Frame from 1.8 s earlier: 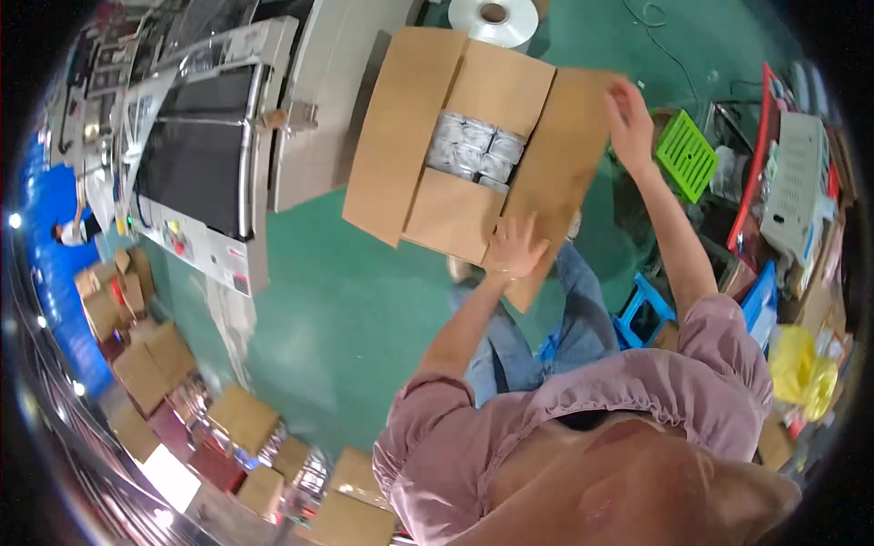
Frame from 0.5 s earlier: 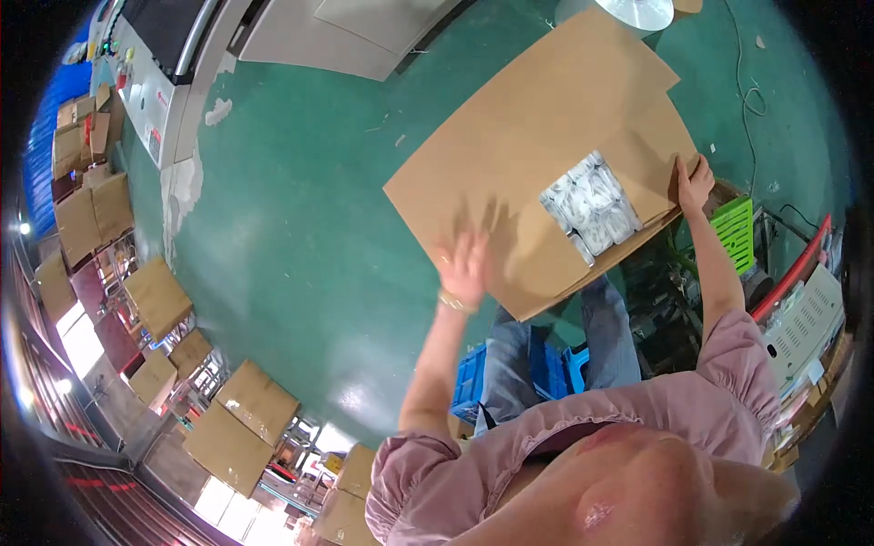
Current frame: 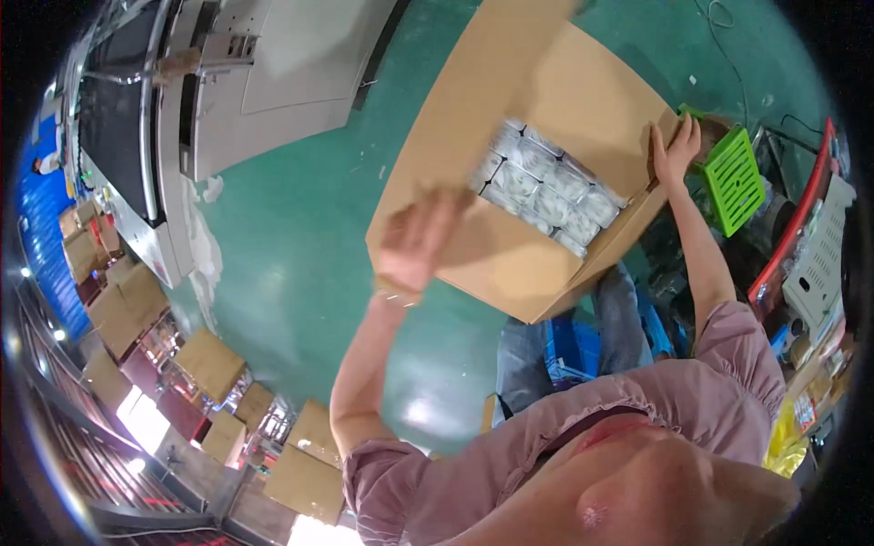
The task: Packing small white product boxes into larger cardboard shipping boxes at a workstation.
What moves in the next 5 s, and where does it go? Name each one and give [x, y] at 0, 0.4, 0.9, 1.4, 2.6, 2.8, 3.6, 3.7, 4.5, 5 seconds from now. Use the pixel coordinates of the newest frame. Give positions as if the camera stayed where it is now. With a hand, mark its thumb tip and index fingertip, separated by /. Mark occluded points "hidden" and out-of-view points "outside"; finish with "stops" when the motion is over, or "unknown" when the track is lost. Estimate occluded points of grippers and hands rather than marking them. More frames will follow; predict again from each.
cardboard carton filled with white boxes: [546, 184] [496, 169] [515, 166] [528, 172] [502, 155] [498, 155] [500, 194] [503, 193] [550, 162] [516, 191]
left hand: [433, 228]/[443, 192] [374, 152]/[370, 126] [455, 159]/[401, 126] [368, 294]/[340, 263] [410, 267]/[429, 261] [426, 267]/[445, 259] [410, 249]/[420, 242] [406, 246]/[415, 239] [408, 159]/[379, 147] [397, 142]/[376, 132]
right hand: [657, 129]/[687, 118] [638, 286]/[621, 275] [618, 233]/[607, 229] [658, 181]/[657, 147] [638, 88]/[630, 95] [628, 71]/[634, 78] [614, 43]/[620, 41] [617, 44]/[620, 37] [585, 216]/[594, 213] [591, 231]/[611, 218]

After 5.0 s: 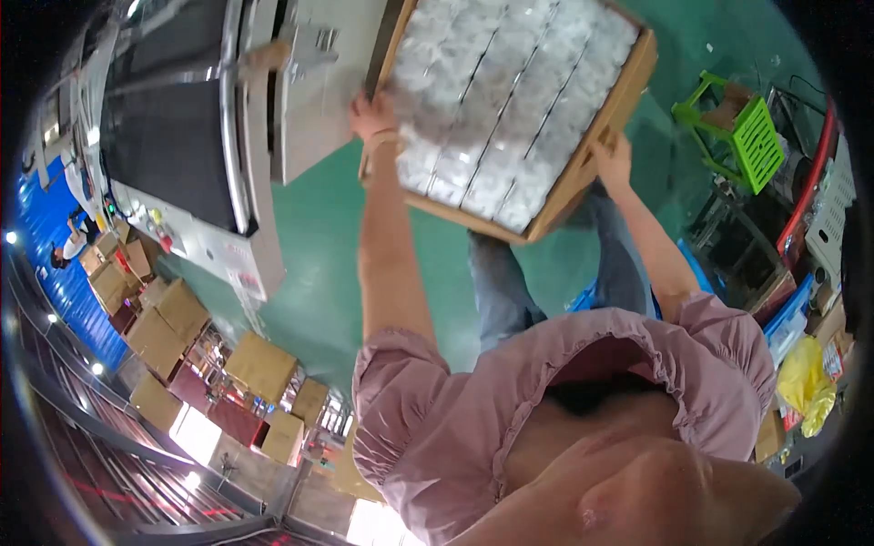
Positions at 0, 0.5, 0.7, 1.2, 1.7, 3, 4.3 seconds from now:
cardboard carton filled with white boxes: [505, 109] [483, 134] [483, 134] [483, 134] [483, 134] [483, 134] hidden
stack of small white product boxes: hidden [465, 137] [465, 137] [492, 138] [481, 140] [181, 266] hidden
left hand: [397, 96]/[378, 93] [474, 185]/[454, 178] [486, 176]/[464, 182] [480, 166]/[471, 172] [445, 164]/[465, 154] [213, 216]/[235, 205] [165, 274]/[168, 269]
right hand: [596, 148]/[613, 134] [494, 169]/[499, 150] [523, 108]/[523, 86] [517, 107]/[517, 88] [487, 93]/[510, 78] [188, 330]/[155, 336] [230, 191]/[234, 184]

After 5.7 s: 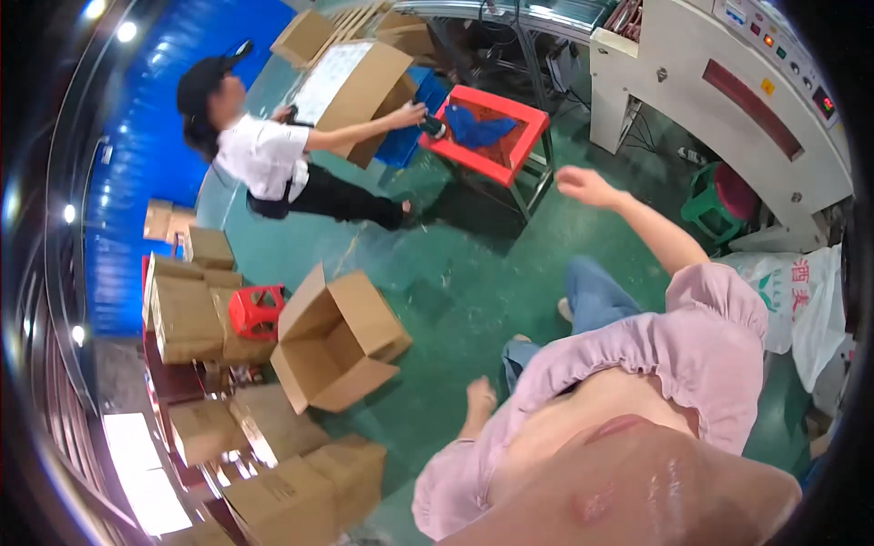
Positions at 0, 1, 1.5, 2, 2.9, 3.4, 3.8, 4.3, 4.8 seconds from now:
small white box with red label: hidden outside outside outside [388, 157] [296, 113] [293, 131] [299, 126] hidden
left hand: [493, 387]/[485, 384] [455, 9]/[422, 3] [444, 2]/[416, 2] outside [399, 198]/[385, 210] [328, 218]/[330, 222] [313, 185]/[314, 187] [300, 137]/[297, 138] [355, 138]/[361, 121]
right hand: [570, 200]/[567, 191] [594, 30]/[595, 24] [605, 24]/[604, 18] [596, 49]/[593, 46] [402, 167]/[392, 139] [304, 119]/[299, 103] [304, 137]/[294, 132] [304, 142]/[300, 134] [388, 82]/[391, 76]

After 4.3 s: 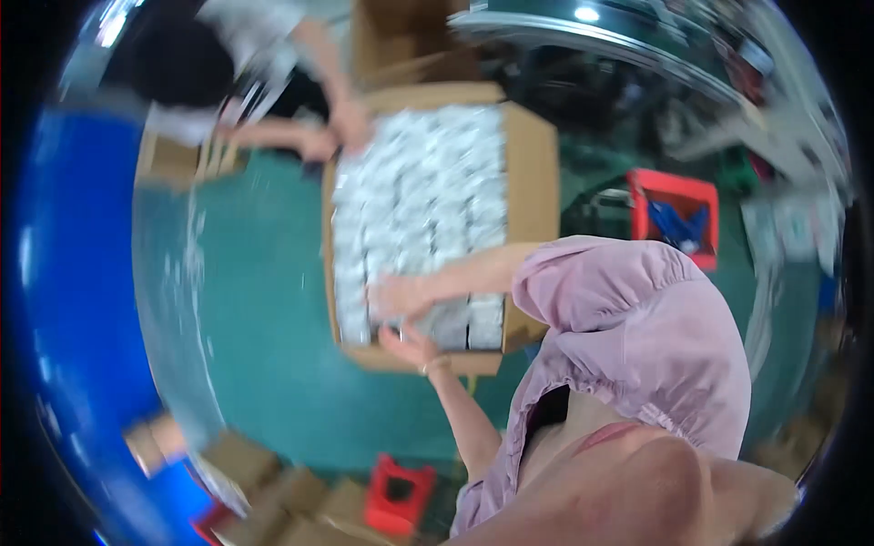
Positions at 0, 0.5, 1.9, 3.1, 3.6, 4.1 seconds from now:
small white box with red label: hidden hidden hidden [455, 68] [472, 83] [351, 6]
left hand: [408, 321]/[388, 322] [535, 278]/[519, 243] [515, 268]/[514, 252] [440, 114]/[426, 113] stops
right hand: [408, 320]/[381, 308] [583, 171]/[584, 157] [599, 184]/[597, 187] [445, 56]/[441, 54] [469, 93]/[457, 83] [368, 14]/[365, 2]

